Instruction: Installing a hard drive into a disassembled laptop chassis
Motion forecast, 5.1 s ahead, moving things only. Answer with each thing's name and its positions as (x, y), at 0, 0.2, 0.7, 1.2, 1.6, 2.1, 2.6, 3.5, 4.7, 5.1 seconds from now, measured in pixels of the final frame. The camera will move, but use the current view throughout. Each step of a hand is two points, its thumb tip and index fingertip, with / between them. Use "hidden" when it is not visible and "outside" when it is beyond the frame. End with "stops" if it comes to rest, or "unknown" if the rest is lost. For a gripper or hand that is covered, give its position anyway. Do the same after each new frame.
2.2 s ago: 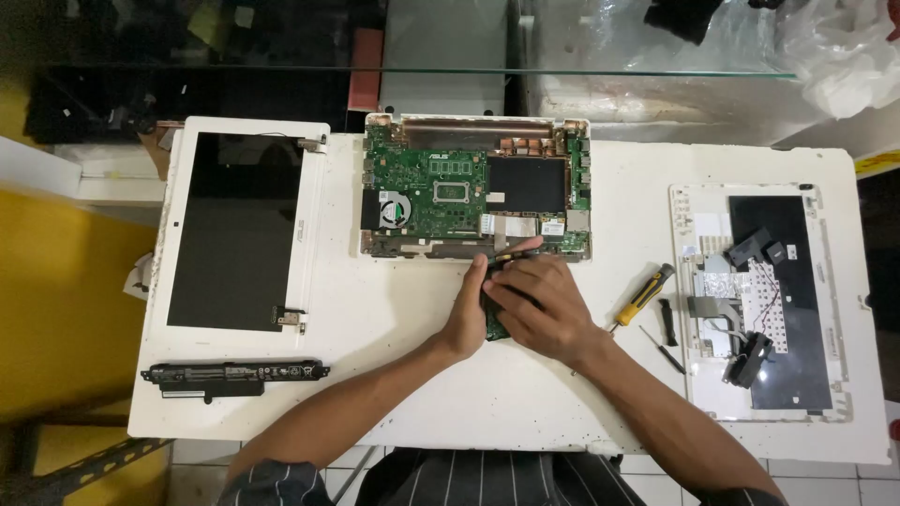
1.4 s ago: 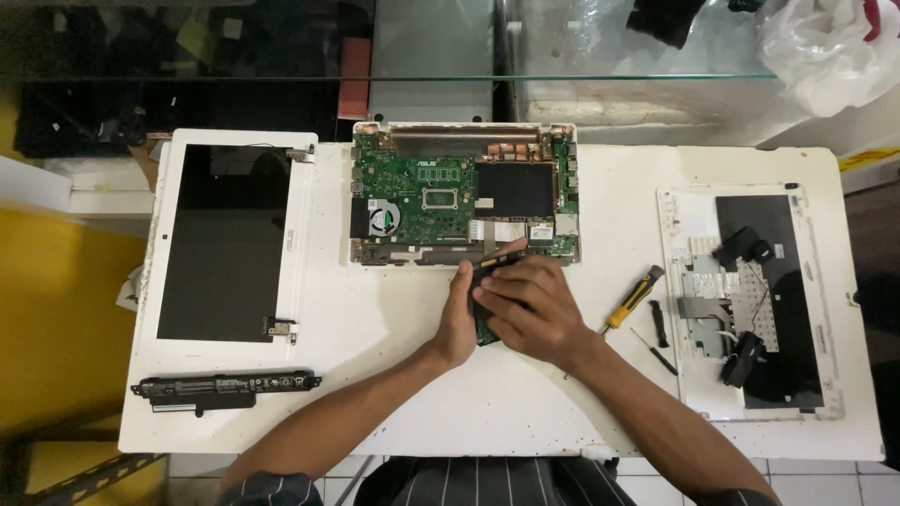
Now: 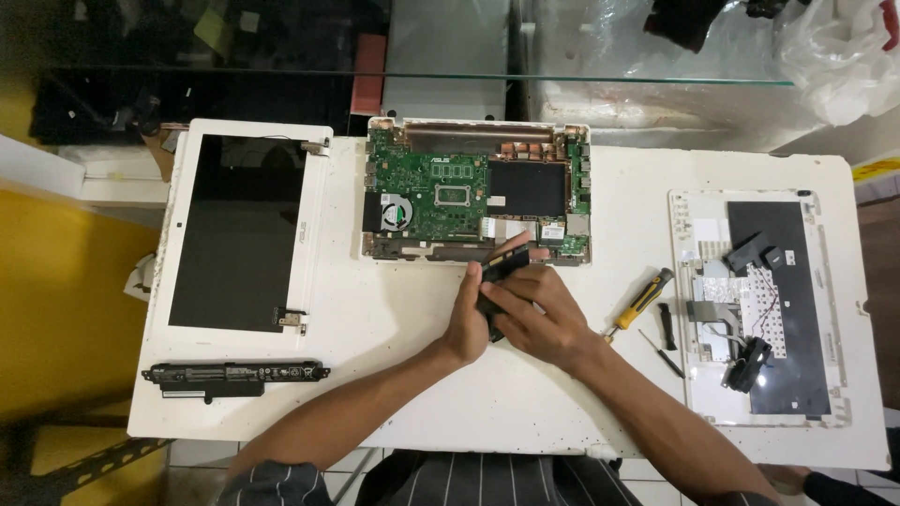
right hand: (509, 288)/(501, 283) (513, 278)/(508, 271) (491, 301)/(485, 284) (523, 271)/(510, 263) (529, 263)/(515, 255) (495, 296)/(492, 297) (523, 274)/(519, 281) (519, 277)/(517, 285) (531, 268)/(528, 272) (527, 269)/(526, 272)

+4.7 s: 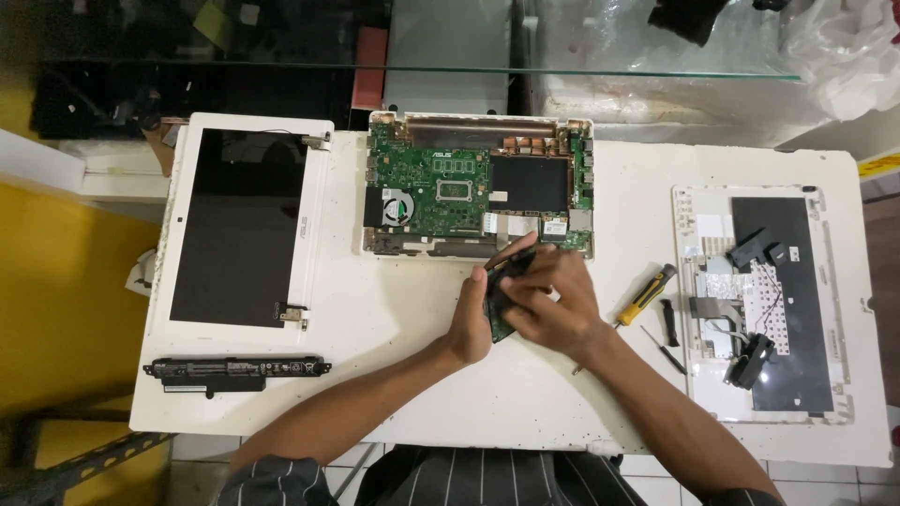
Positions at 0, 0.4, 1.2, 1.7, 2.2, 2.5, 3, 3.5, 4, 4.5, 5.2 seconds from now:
left hand: (472, 266)/(532, 236) (472, 262)/(529, 231) (463, 261)/(516, 225) (473, 258)/(525, 227) (468, 271)/(527, 236) (465, 268)/(523, 230) (460, 266)/(520, 229) (453, 258)/(526, 230) (449, 249)/(522, 225) (459, 248)/(530, 224) (463, 244)/(529, 232)
right hand: (532, 263)/(529, 267) (528, 265)/(527, 267) (514, 268)/(509, 266) (505, 284)/(498, 281) (513, 296)/(515, 288) (521, 263)/(520, 265) (507, 281)/(498, 282) (495, 296)/(476, 294) (532, 261)/(512, 262) (501, 278)/(478, 280) (497, 305)/(480, 306)

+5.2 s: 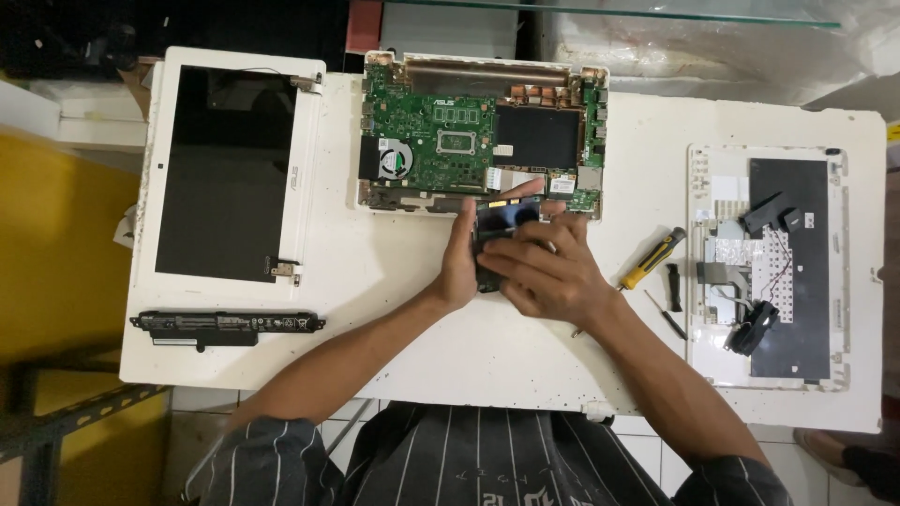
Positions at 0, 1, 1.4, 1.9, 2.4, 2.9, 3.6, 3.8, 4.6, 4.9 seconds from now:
laptop hard drive with green circuit board: (503, 239) (490, 217) (475, 206) (481, 208) (495, 229) (483, 214) (489, 216) (493, 219) (490, 217) (486, 216)
small dark gray sponge pad: hidden hidden (494, 262) (497, 250) (516, 206) (509, 217) (539, 208) (549, 212) (555, 197) (546, 204)
left hand: (468, 195)/(540, 184) (450, 181)/(517, 146) (425, 160)/(493, 127) (435, 162)/(499, 132) (462, 179)/(523, 164) (446, 170)/(507, 147) (492, 190)/(486, 206) (510, 197)/(492, 209) (509, 194)/(488, 206) (501, 192)/(479, 207)
right hand: (502, 262)/(484, 262) (487, 256)/(467, 251) (505, 260)/(487, 257) (512, 251)/(489, 248) (541, 226)/(511, 219) (517, 228)/(502, 223) (533, 206)/(533, 192) (526, 208)/(536, 188) (538, 200)/(535, 184) (523, 210)/(535, 195)

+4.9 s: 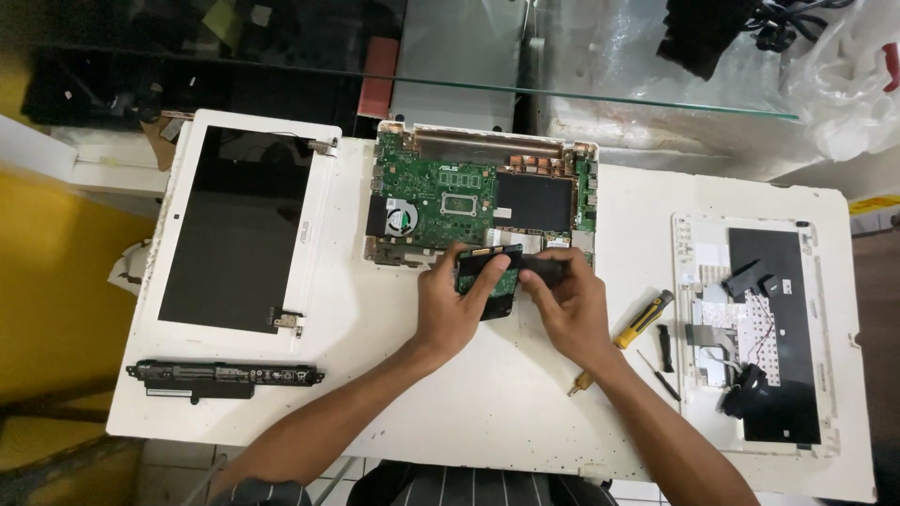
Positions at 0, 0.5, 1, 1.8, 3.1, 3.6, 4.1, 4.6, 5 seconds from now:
laptop hard drive with green circuit board: (489, 281) (482, 281) (495, 290) (485, 282) (471, 272) (475, 279) (489, 289) (492, 292) (492, 298)
small dark gray sponge pad: (544, 270) (538, 271) (550, 270) (537, 277) (525, 287) (529, 293) (537, 290) (545, 287) (547, 288)
left hand: (504, 261)/(482, 271) (502, 260)/(484, 271) (508, 270)/(488, 279) (505, 262)/(485, 269) (486, 251)/(470, 266) (487, 259)/(474, 274) (507, 269)/(489, 280) (509, 271)/(494, 282) (510, 272)/(495, 286)
right hand: (523, 275)/(534, 262) (521, 277)/(523, 269) (530, 268)/(532, 270) (518, 279)/(522, 268) (518, 288)/(511, 277) (533, 293)/(522, 282) (532, 285)/(528, 280) stops

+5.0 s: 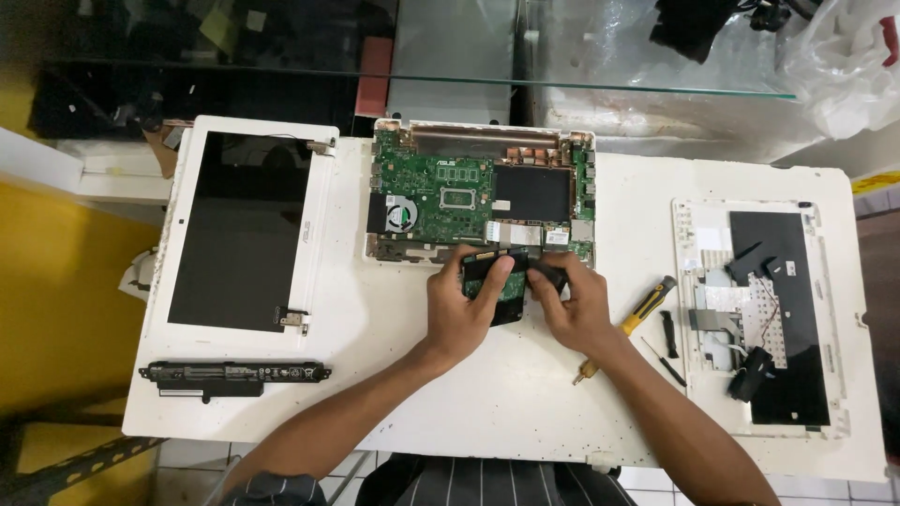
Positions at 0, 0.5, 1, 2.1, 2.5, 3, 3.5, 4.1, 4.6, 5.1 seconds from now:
laptop hard drive with green circuit board: (494, 287) (495, 286) (494, 283) (500, 301) (498, 294) (492, 290) (503, 301) (506, 304) (506, 304) (511, 310)
small dark gray sponge pad: (548, 275) (550, 274) (552, 263) (530, 312) (535, 294) (523, 325) (546, 285) (546, 286) (548, 298) (554, 294)
left hand: (510, 260)/(496, 275) (514, 262)/(494, 276) (504, 244)/(493, 250) (504, 253)/(511, 249) (501, 250)/(504, 244) (487, 241)/(492, 239) (505, 255)/(508, 253) (504, 258)/(513, 260) stops
right hand: (533, 272)/(533, 272) (533, 270)/(536, 275) (540, 268)/(536, 264) (518, 313)/(525, 295) (527, 292)/(531, 280) (513, 335)/(513, 320) (538, 286)/(539, 274) (537, 286)/(544, 274) (538, 301)/(539, 287) (541, 293)/(547, 282)

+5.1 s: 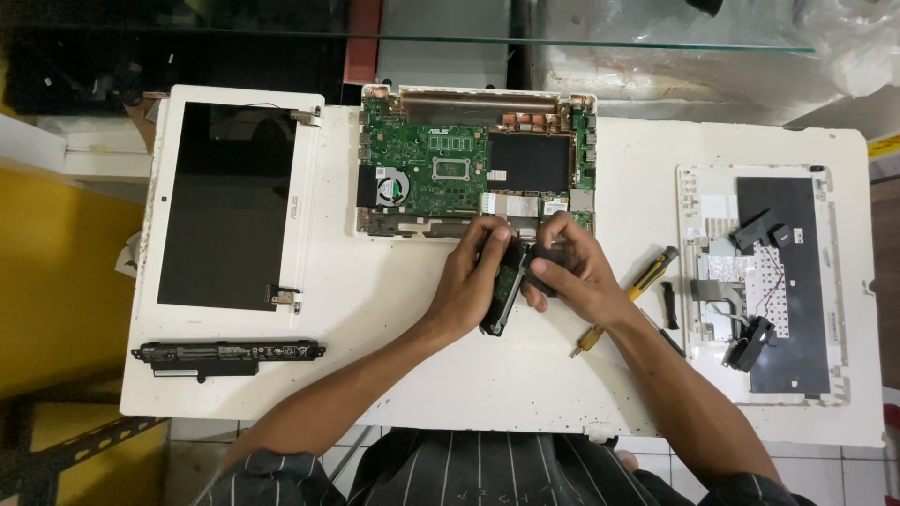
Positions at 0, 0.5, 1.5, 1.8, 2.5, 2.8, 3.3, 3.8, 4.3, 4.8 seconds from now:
small dark gray sponge pad: (548, 267) (557, 269) (546, 268) (550, 260) (556, 253) (559, 251) (547, 273) (549, 263) (551, 256) (544, 260)
right hand: (535, 266)/(541, 254) (540, 264)/(546, 253) (529, 263)/(539, 253) (535, 252)/(541, 241) (550, 250)/(563, 238) (550, 241)/(563, 234) (532, 269)/(546, 261) (537, 257)/(547, 246) (542, 247)/(553, 240) (533, 258)/(542, 248)

